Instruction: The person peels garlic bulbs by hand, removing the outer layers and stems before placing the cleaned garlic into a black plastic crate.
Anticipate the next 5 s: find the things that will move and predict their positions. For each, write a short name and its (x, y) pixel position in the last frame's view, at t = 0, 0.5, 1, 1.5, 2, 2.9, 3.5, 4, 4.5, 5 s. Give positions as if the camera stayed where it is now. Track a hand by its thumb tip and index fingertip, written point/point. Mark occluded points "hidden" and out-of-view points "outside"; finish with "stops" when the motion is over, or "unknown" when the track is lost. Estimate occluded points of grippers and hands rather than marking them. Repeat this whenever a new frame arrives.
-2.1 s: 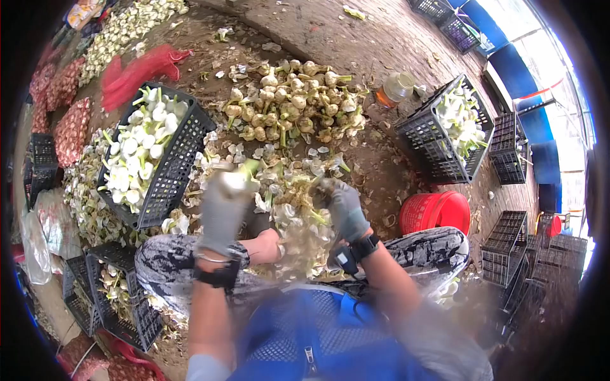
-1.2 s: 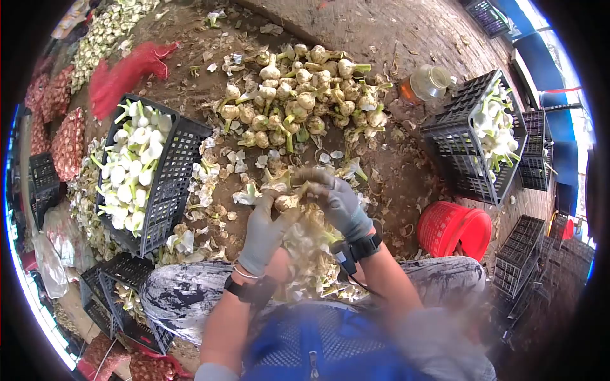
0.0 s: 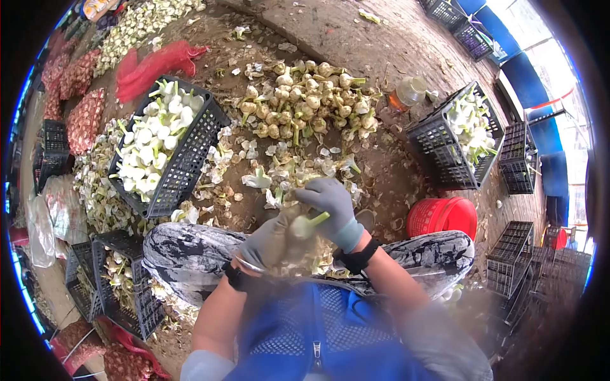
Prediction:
garlic bulb with green stem: (302, 227) (322, 191) (315, 192) (276, 177) hidden hidden hidden hidden hidden hidden
garlic bulb with green stem: hidden hidden hidden hidden (356, 137) (301, 188) (299, 211) (310, 206) (325, 187) (324, 183)
left hand: (293, 201)/(313, 221) (290, 203)/(294, 194) (306, 191)/(299, 188) (287, 179)/(280, 170) (256, 147)/(267, 149) (312, 201)/(304, 172) (284, 187)/(307, 204) (297, 194)/(304, 190) (285, 208)/(279, 204) (289, 202)/(278, 197)
right hand: (312, 208)/(294, 190) (336, 181)/(328, 181) (328, 176)/(324, 178) (309, 162)/(298, 172) (351, 134)/(350, 132) (312, 180)/(315, 188) (317, 198)/(310, 188) (321, 204)/(317, 191) (341, 181)/(334, 179) (337, 178)/(333, 179)

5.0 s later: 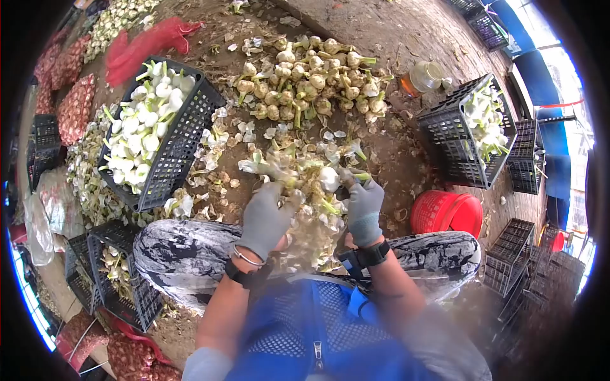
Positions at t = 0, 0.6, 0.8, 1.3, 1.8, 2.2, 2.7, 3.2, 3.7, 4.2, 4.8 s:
garlic bulb with green stem: (329, 178) (316, 173) (311, 173) (297, 177) (291, 178) (292, 194) (304, 191) (306, 195) (300, 200) (265, 146) hidden
small blue-handled knife: hidden (330, 186) (325, 185) (313, 187) (307, 191) (304, 206) (315, 207) (318, 207) (314, 211) (281, 157) hidden
left hand: (289, 198)/(277, 192) (304, 188)/(299, 189) (304, 184)/(298, 189) (304, 177)/(298, 171) (291, 169)/(291, 170) (278, 178)/(288, 187) (294, 206)/(281, 199) (279, 195)/(278, 185) (286, 204)/(285, 201) (266, 195)/(264, 186) (290, 192)/(295, 185)
right hand: (343, 173)/(339, 174) (333, 167)/(328, 166) (328, 167)/(323, 166) (317, 163)/(311, 175) (307, 174)/(302, 170) (316, 183)/(302, 187) (326, 184)/(313, 190) (325, 181)/(314, 183) (321, 182)/(306, 187) (283, 128)/(274, 132) (284, 151)/(282, 138)

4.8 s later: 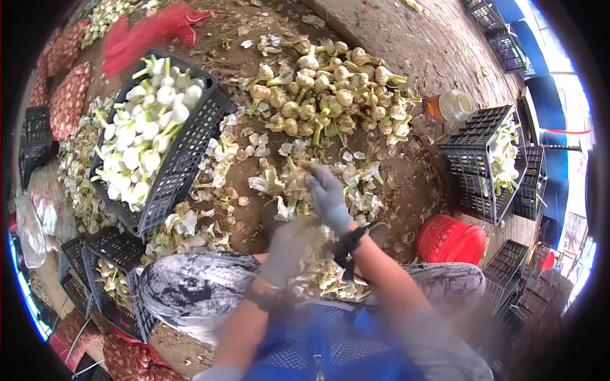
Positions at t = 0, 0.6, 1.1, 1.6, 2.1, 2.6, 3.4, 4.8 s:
garlic bulb with green stem: hidden (308, 183) (317, 227) (304, 250) (327, 241) (329, 257) (356, 240) (333, 260)
small blue-handled knife: hidden hidden (346, 226) (348, 235) (351, 244) hidden hidden hidden
left hand: (316, 233)/(320, 223) (319, 202)/(301, 176) (334, 236)/(319, 205) (290, 246)/(307, 216) (341, 254)/(326, 225) (314, 243)/(339, 245) (319, 254)/(318, 239) (345, 273)/(336, 243)
right hand: (306, 180)/(305, 164) (332, 172)/(323, 166) (334, 219)/(331, 220) (352, 242)/(345, 230) (343, 239)/(342, 231) (338, 253)/(337, 236) (367, 243)/(368, 227) (348, 267)/(350, 252)

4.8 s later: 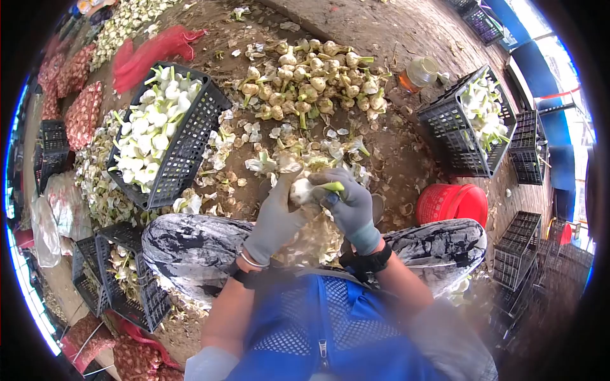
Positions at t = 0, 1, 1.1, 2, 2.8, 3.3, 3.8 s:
garlic bulb with green stem: (302, 191) (299, 192) (296, 192) (312, 205) (314, 197) (334, 185) (331, 184)
left hand: (315, 202)/(307, 180) (307, 189)/(303, 174) (296, 187)/(304, 175) (301, 186)/(320, 195) (318, 197)/(314, 181) (312, 210)/(296, 207) (316, 203)/(299, 197)
right hand: (316, 195)/(315, 180) (314, 186)/(312, 173) (313, 190)/(311, 174) (320, 200)/(317, 188) (327, 198)/(329, 185) (349, 182)/(347, 180) (352, 186)/(336, 180)

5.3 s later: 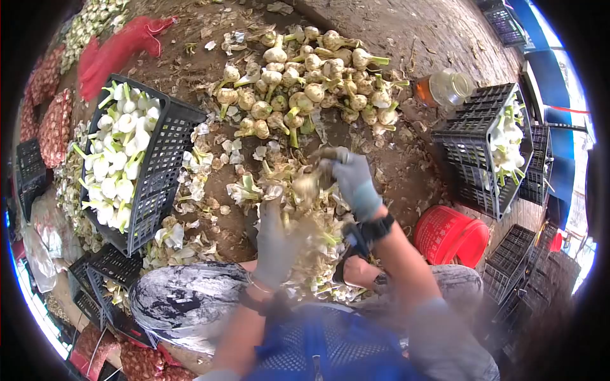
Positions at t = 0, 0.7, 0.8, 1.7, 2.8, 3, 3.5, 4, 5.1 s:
garlic bulb with green stem: (306, 186) (298, 247) (299, 252) (347, 238) (339, 252) (336, 255) (346, 253) hidden hidden
small blue-handled knife: hidden (332, 245) (331, 250) hidden (362, 266) (351, 269) hidden hidden (347, 219)
left hand: (308, 220)/(284, 195) (302, 256)/(297, 234) (303, 262)/(301, 242) (297, 288)/(301, 277) (317, 257)/(317, 250) (325, 264)/(320, 262) (318, 257)/(303, 239) (320, 236)/(313, 222) (329, 238)/(317, 217)
right hand: (323, 163)/(315, 156) (318, 238)/(318, 246) (319, 247)/(318, 253) (370, 231)/(363, 233) (348, 258)/(361, 253) (343, 259)/(355, 254) (362, 245)/(352, 242) (494, 156)/(484, 140) (340, 215)/(334, 219)

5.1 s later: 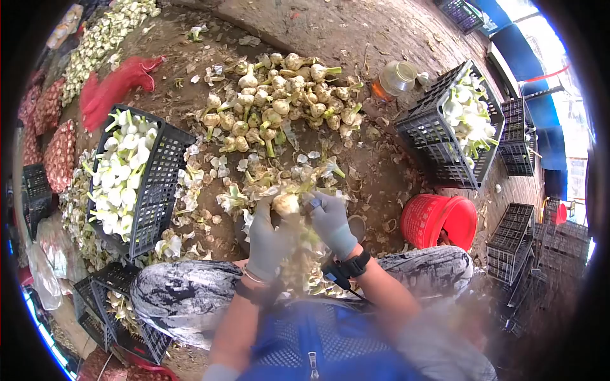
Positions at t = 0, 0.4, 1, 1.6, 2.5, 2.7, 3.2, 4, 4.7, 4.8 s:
garlic bulb with green stem: (286, 203) (281, 226) (309, 242) (348, 226) hidden hidden hidden hidden hidden hidden
garlic bulb with green stem: hidden hidden hidden hidden hidden (354, 112) (302, 141) (283, 164) (307, 155) (308, 157)
small blue-handled knife: (314, 202) hidden hidden hidden hidden hidden (319, 141) hidden hidden hidden
left hand: (295, 215)/(284, 198) (266, 219)/(287, 210) (299, 227)/(309, 224) (300, 305)/(277, 279) (238, 176)/(233, 167) (301, 146)/(293, 137) (294, 153)/(294, 131) (278, 142)/(294, 156) (243, 167)/(243, 165) (246, 172)/(241, 164)
right hand: (306, 198)/(303, 204) (306, 226)/(297, 213) (313, 234)/(312, 216) (372, 212)/(360, 200) (367, 113)/(369, 107) (350, 112)/(350, 106) (312, 135)/(307, 139) (300, 158)/(289, 145) (323, 145)/(319, 148) (326, 147)/(323, 150)

